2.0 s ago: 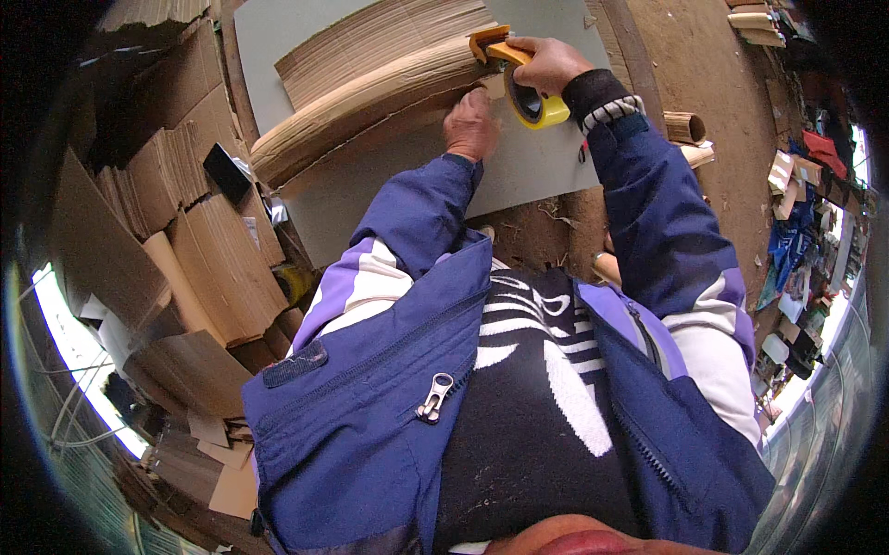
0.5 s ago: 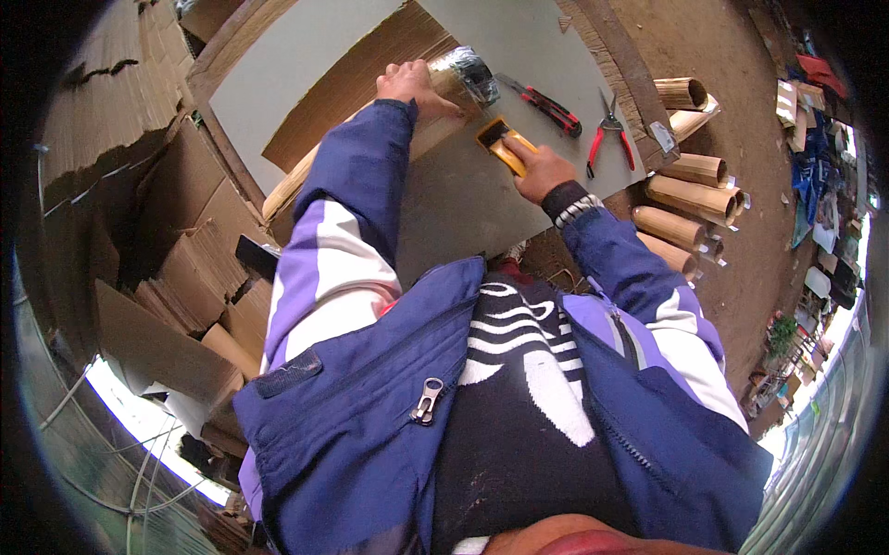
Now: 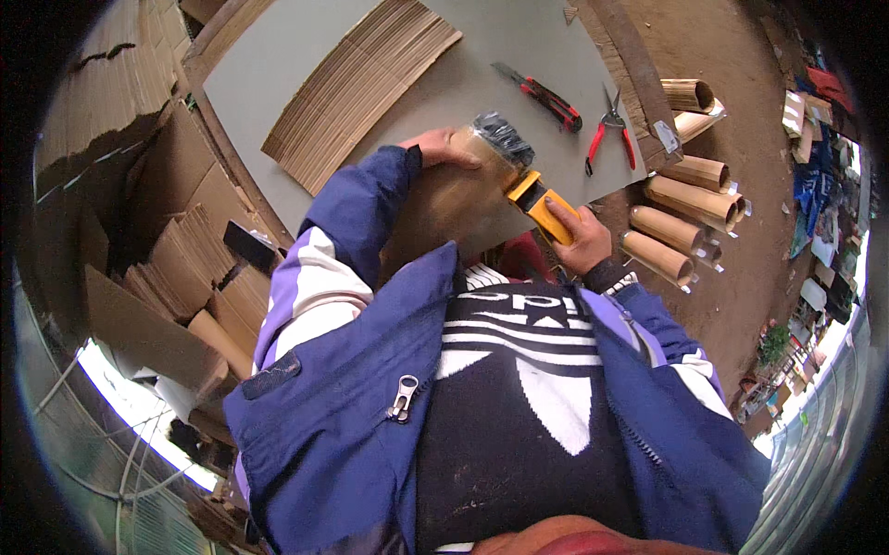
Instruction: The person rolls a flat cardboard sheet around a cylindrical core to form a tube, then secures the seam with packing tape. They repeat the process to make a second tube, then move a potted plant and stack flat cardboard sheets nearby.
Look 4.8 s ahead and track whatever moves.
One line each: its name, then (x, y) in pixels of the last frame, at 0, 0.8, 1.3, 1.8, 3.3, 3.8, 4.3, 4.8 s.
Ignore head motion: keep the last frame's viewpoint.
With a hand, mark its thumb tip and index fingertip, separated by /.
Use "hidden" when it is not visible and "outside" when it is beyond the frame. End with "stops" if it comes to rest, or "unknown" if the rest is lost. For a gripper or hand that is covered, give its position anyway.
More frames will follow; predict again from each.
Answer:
rolled cardboard tube: (438, 205) (415, 179) (326, 146) (318, 145) (426, 208) (331, 187) (353, 172) (418, 213)
yellow tape dispenser: (543, 207) (557, 224) (430, 105) (483, 173) (542, 210) (417, 139) (481, 164) (519, 194)
left hand: (474, 162)/(467, 135) (453, 160)/(408, 108) (389, 117)/(362, 70) (400, 117)/(367, 60) (445, 181)/(397, 133) (383, 153)/(340, 115) (388, 147)/(341, 109) (432, 171)/(424, 138)
right hand: (553, 233)/(546, 197) (570, 251)/(560, 217) (450, 139)/(434, 103) (501, 204)/(485, 166) (561, 236)/(542, 203) (444, 166)/(420, 133) (504, 186)/(481, 160) (537, 218)/(518, 183)

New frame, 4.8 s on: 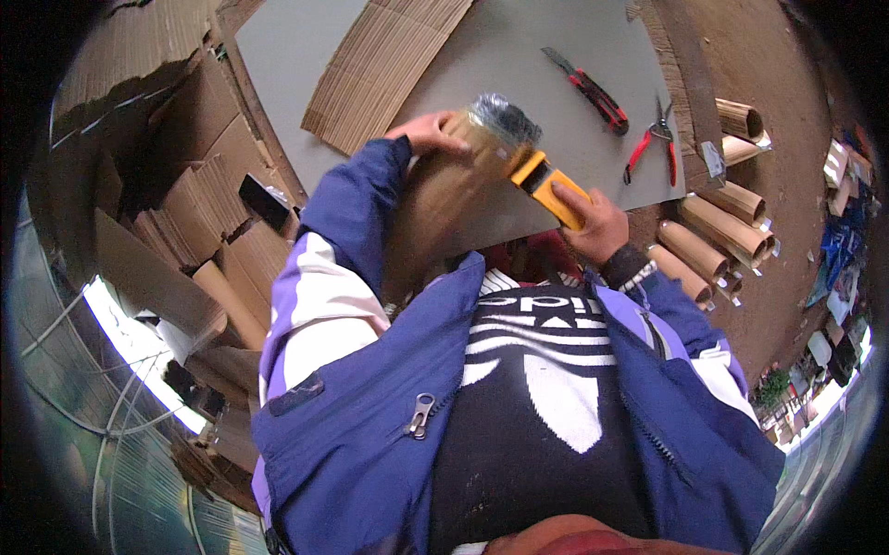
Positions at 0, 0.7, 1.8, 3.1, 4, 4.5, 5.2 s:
rolled cardboard tube: (442, 191) (432, 159) (404, 146) (414, 96) (408, 211) (415, 205) (464, 176)
yellow tape dispenser: (550, 190) (576, 204) (611, 184) (574, 231) (572, 210) (597, 192) (569, 295)
left hand: (463, 151)/(459, 115) (463, 146)/(413, 89) (481, 194)/(485, 122) (521, 120)/(520, 61) (492, 233)/(468, 162) (502, 231)/(495, 167) (531, 188)/(521, 121)
right hand: (565, 218)/(551, 179) (591, 239)/(581, 197) (623, 211)/(620, 171) (578, 242)/(581, 203) (590, 231)/(570, 197) (615, 199)/(590, 177) (573, 309)/(577, 271)

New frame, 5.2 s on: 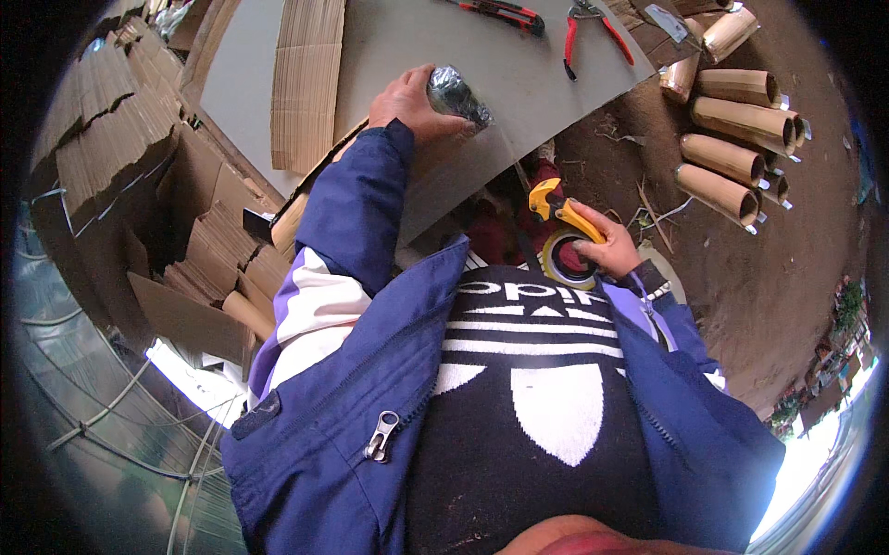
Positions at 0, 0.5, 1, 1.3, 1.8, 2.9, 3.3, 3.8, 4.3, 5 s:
rolled cardboard tube: (396, 139) (408, 144) (354, 140) (373, 136) (331, 135) (280, 250) (414, 342) (575, 344) stops
yellow tape dispenser: (565, 229) (445, 217) (529, 216) (543, 183) (550, 98) outside (497, 70) (690, 194) (679, 252) (638, 209)
left hand: (465, 123)/(432, 67) (455, 107)/(427, 60) (405, 133)/(368, 88) (286, 222)/(277, 207) (258, 213)/(243, 204) (212, 237)/(183, 214) (372, 356)/(374, 371) (468, 329)/(535, 284) (366, 262)/(380, 294) (496, 375)/(494, 334)
right hand: (574, 243)/(568, 200) (451, 209)/(445, 199) (533, 219)/(519, 190) (547, 191)/(541, 151) (563, 115)/(560, 60) (504, 4)/outside (532, 109)/(550, 3) (687, 233)/(736, 189) (710, 268)/(704, 229) (669, 217)/(602, 167)

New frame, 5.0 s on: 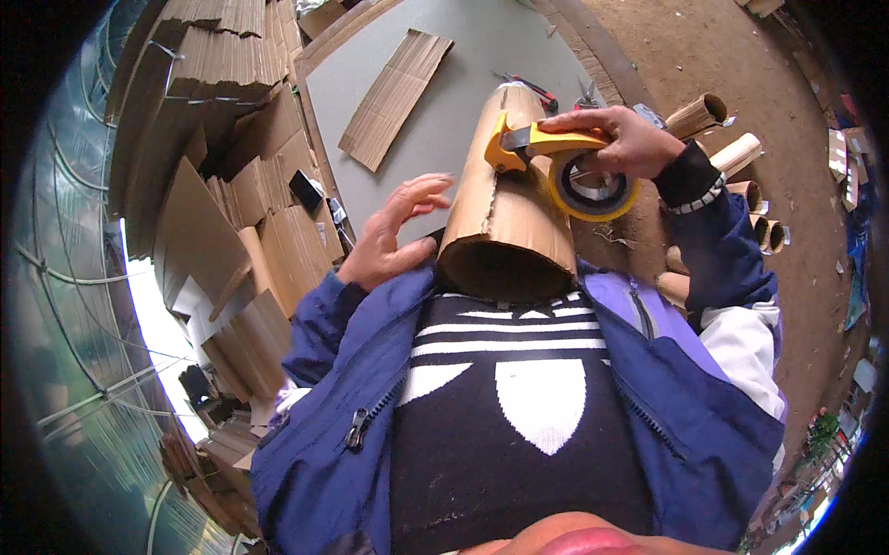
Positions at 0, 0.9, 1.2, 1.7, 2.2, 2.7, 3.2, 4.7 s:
rolled cardboard tube: (507, 194) (422, 179) (413, 189) (415, 181) (413, 173) (405, 180) (400, 185) (322, 84)
yellow tape dispenser: (563, 158) (510, 161) (468, 153) (463, 159) (522, 208) (461, 154) (509, 202) (562, 102)
left hand: (455, 246)/(464, 196) (379, 222)/(375, 204) (395, 241)/(392, 214) (421, 237)/(435, 225) (406, 237)/(416, 219) (388, 235)/(379, 200) (385, 251)/(362, 228) (283, 90)/(289, 73)
right hand: (583, 167)/(542, 130) (524, 181)/(493, 141) (471, 161)/(428, 140) (466, 165)/(423, 144) (540, 226)/(507, 187) (459, 157)/(420, 137) (528, 206)/(493, 191) (559, 101)/(571, 83)

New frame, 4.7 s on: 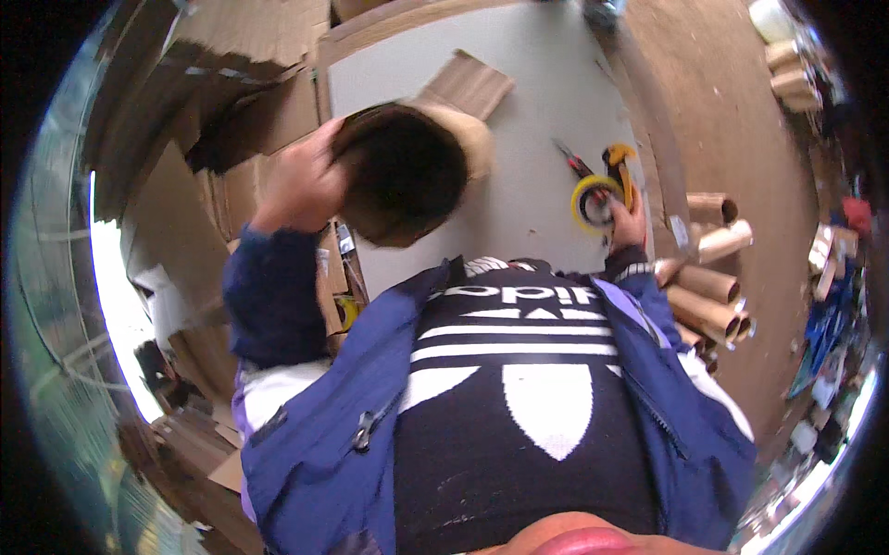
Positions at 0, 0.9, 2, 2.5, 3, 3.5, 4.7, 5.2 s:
rolled cardboard tube: (417, 166) (439, 145) (439, 145) (439, 145) (463, 163) (457, 156) (449, 162) (607, 263)
yellow tape dispenser: (607, 190) (624, 146) hidden hidden (628, 153) stops
small white label: hidden hidden (353, 210) (377, 263) (569, 67) (497, 46) (442, 65) (726, 243)
left hand: (351, 147)/(360, 117) (351, 69)/(384, 71) (361, 220)/(353, 208) (406, 245)/(366, 203) (465, 131)/(457, 60) (422, 122)/(446, 92) (419, 126)/(436, 79) (444, 139)/(462, 125)
right hand: (613, 201)/(627, 181) (623, 141)/(634, 125) (623, 233)/(626, 213) (458, 243)/(436, 207) (592, 88)/(598, 58) (518, 51)/(522, 26) (504, 141)/(462, 50) (606, 338)/(626, 347)

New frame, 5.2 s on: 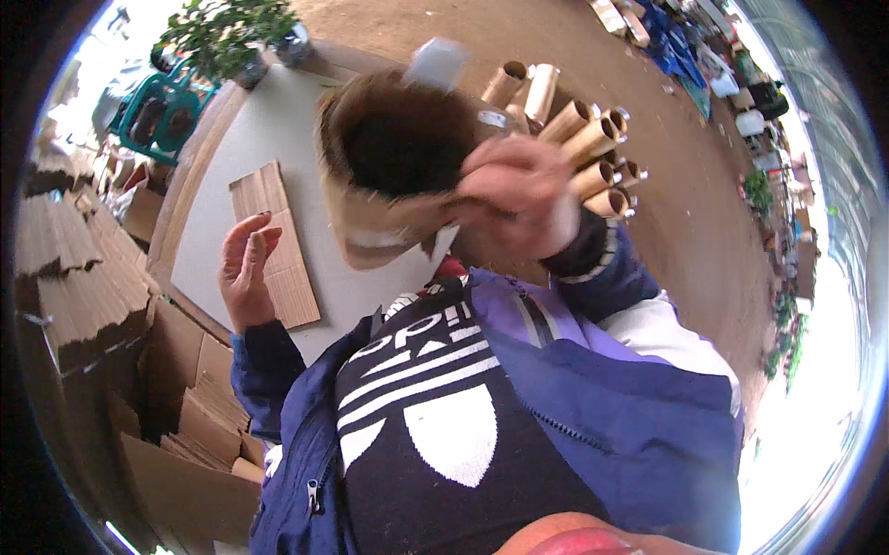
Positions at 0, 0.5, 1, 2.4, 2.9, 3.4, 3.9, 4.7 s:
rolled cardboard tube: (396, 173) (595, 129) (539, 82) (484, 73) (484, 73) hidden hidden hidden
flat creased cardboard piece: (278, 244) (278, 244) (278, 244) (278, 244) (286, 245) (314, 239) (292, 275) (372, 540)
small white label: (436, 64) (641, 68) (560, 55) (505, 54) (505, 54) hidden hidden hidden
left hand: (255, 235)/(259, 216) (386, 217)/(384, 211) (443, 260)/(434, 258) (344, 290)/(325, 286) (346, 290)/(320, 290) (378, 284)/(348, 291) (384, 319)/(371, 320) (408, 502)/(409, 500)
right hand: (463, 214)/(479, 200) (618, 121)/(634, 126) (548, 90)/(557, 93) (551, 183)/(548, 180) (476, 210)/(468, 203) (391, 225)/(388, 214) (379, 257)/(379, 256) (270, 457)/(261, 452)

